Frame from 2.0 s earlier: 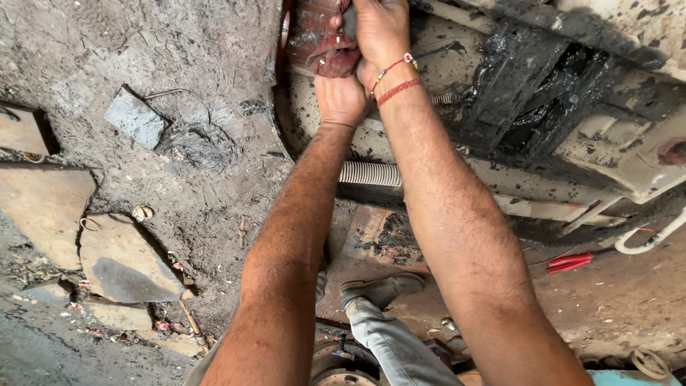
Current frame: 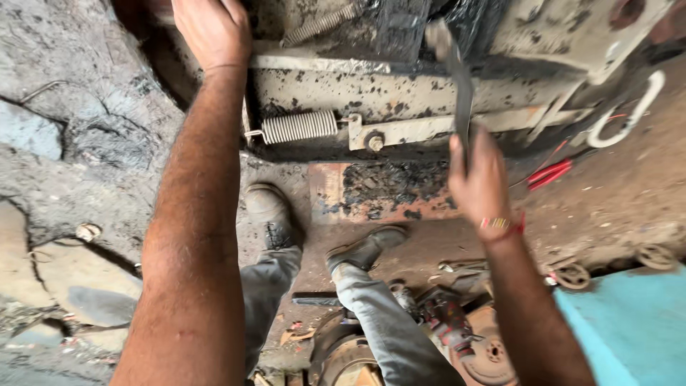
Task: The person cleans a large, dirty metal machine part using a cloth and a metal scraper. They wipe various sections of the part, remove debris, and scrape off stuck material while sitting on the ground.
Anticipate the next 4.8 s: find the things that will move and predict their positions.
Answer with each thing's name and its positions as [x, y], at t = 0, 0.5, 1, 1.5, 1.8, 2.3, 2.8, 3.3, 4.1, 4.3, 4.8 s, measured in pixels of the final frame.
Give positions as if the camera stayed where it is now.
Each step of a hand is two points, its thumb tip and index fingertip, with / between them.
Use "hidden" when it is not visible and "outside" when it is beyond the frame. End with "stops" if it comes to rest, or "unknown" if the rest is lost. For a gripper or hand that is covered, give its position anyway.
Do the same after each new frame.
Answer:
bent flat metal scraper: [462, 94] [422, 79] [409, 87] [436, 91] [447, 93] [428, 137] [483, 146] [524, 133] [534, 103] [531, 125] [528, 113]
dark red cloth: hidden [411, 165] [424, 127] [444, 153] [455, 167] [480, 162] [504, 157] [527, 152] hidden hidden hidden
right hand: [453, 137]/[462, 126] [420, 117]/[422, 111] [393, 119]/[419, 133] [438, 121]/[435, 124] [454, 104]/[444, 118] [428, 161]/[447, 163] [467, 173]/[495, 165] [500, 157]/[523, 141] [525, 125]/[521, 121] [527, 141]/[525, 126] [521, 129]/[516, 137]

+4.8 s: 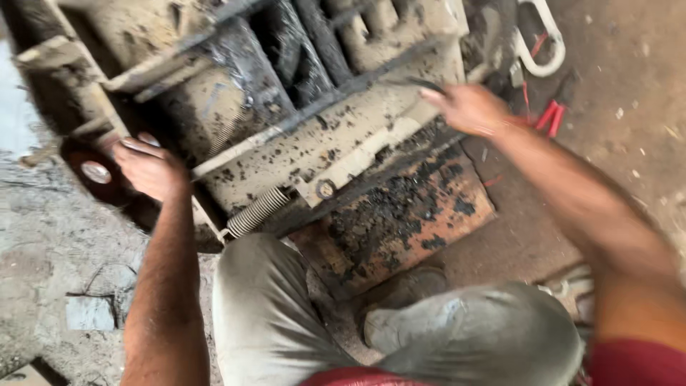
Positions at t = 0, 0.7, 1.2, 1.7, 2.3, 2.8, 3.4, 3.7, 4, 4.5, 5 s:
bent flat metal scraper: [427, 85] [403, 121] [369, 118] [352, 148] [363, 166] [354, 174] [355, 187] [355, 183] [353, 185] [354, 183] [357, 177]
dark red cloth: hidden [433, 165] [360, 163] [352, 183] [375, 201] [365, 216] [376, 220] [383, 211] [378, 223] [363, 222] [374, 219]
right hand: [427, 98]/[442, 109] [397, 151]/[413, 133] [359, 132]/[355, 134] [350, 153]/[346, 164] [390, 179]/[386, 178] [355, 200]/[361, 204] [358, 205]/[363, 199] [372, 194]/[369, 198] [363, 210]/[365, 210] [349, 219]/[356, 215] [361, 200]/[358, 201]

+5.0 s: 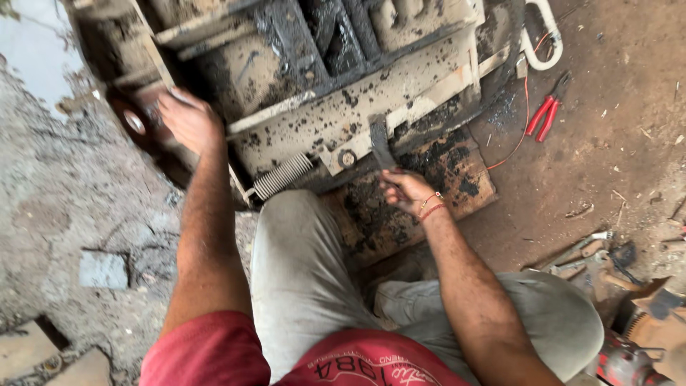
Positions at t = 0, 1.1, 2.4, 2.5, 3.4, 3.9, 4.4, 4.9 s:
bent flat metal scraper: [382, 150] hidden [455, 86] [458, 81] [425, 95] [451, 75] [464, 69] [421, 68]
dark red cloth: [394, 191] hidden [454, 103] [453, 101] [448, 105] [473, 95] [487, 83] [438, 80]
right hand: [384, 172]/[380, 174] [428, 77]/[438, 79] [454, 120]/[467, 100] [452, 115]/[462, 106] [432, 105]/[452, 125] [457, 88]/[465, 95] [455, 78]/[458, 80] [433, 80]/[448, 93]

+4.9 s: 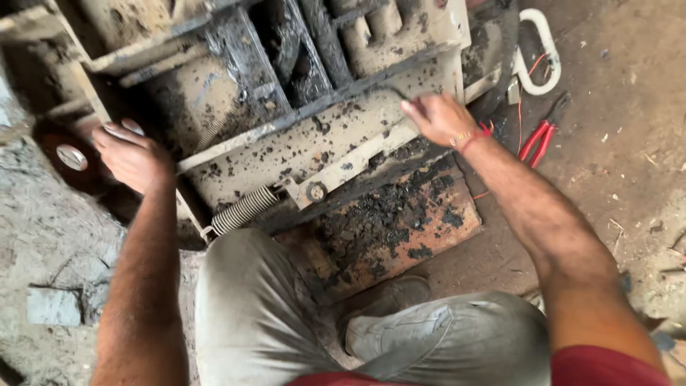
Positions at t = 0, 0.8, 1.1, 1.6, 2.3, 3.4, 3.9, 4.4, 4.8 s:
bent flat metal scraper: [399, 94] [404, 103] [392, 109] [402, 110] [397, 110] [379, 112] [389, 105] [353, 112] [327, 126]
dark red cloth: [418, 108] hidden hidden hidden hidden hidden [400, 145] [359, 144] [325, 143]
right hand: [411, 110]/[429, 121] [416, 114]/[424, 125] [403, 121]/[413, 137] [407, 124]/[411, 129] [405, 128]/[414, 137] [379, 127]/[386, 136] [392, 125]/[393, 137] [356, 136]/[360, 140] [327, 160]/[336, 156]

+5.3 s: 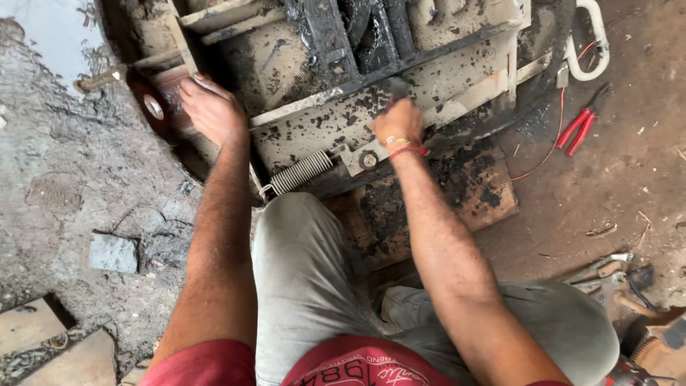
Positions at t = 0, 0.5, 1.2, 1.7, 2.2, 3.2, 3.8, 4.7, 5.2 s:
bent flat metal scraper: [398, 91] [383, 100] [431, 101] [424, 104] [416, 107] [413, 104] [406, 93] [409, 106] [396, 91]
dark red cloth: hidden hidden [417, 157] [430, 136] [411, 156] hidden hidden hidden hidden
right hand: [385, 115]/[391, 115] [370, 134]/[382, 127] [434, 111]/[422, 135] [417, 124]/[434, 129] [411, 125]/[425, 129] [408, 116]/[426, 122] [399, 105]/[414, 125] [401, 122]/[412, 131] [386, 104]/[403, 116]

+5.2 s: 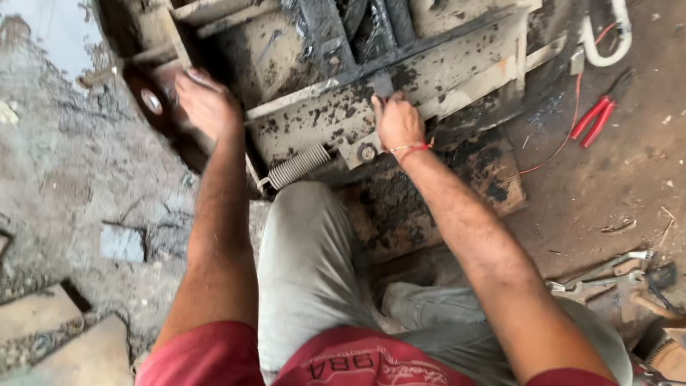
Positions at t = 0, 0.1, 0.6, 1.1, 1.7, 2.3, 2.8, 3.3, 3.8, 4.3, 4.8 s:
bent flat metal scraper: [383, 87] [389, 100] [388, 94] [382, 108] [385, 97] [371, 108] [368, 109] [360, 113] [373, 105] [362, 108] [365, 109]
dark red cloth: hidden [396, 158] [386, 158] [389, 156] [393, 154] [377, 167] [367, 171] [362, 167] [367, 164] [371, 162] [375, 159]
left hand: [190, 74]/[177, 78] [193, 80]/[188, 85] [186, 79]/[184, 87] [185, 79]/[185, 89] [185, 78]/[180, 85] [186, 78]/[183, 87] [188, 79]/[180, 86] [185, 79]/[181, 88] [189, 79]/[185, 87] [189, 77]/[187, 85] [183, 78]/[172, 84]
right hand: [373, 100]/[391, 112] [384, 113]/[397, 131] [383, 113]/[394, 125] [372, 122]/[387, 129] [378, 109]/[390, 125] [370, 128]/[377, 141] [360, 123]/[373, 133] [350, 124]/[363, 137] [367, 116]/[385, 123] [357, 124]/[381, 124] [360, 114]/[379, 128]

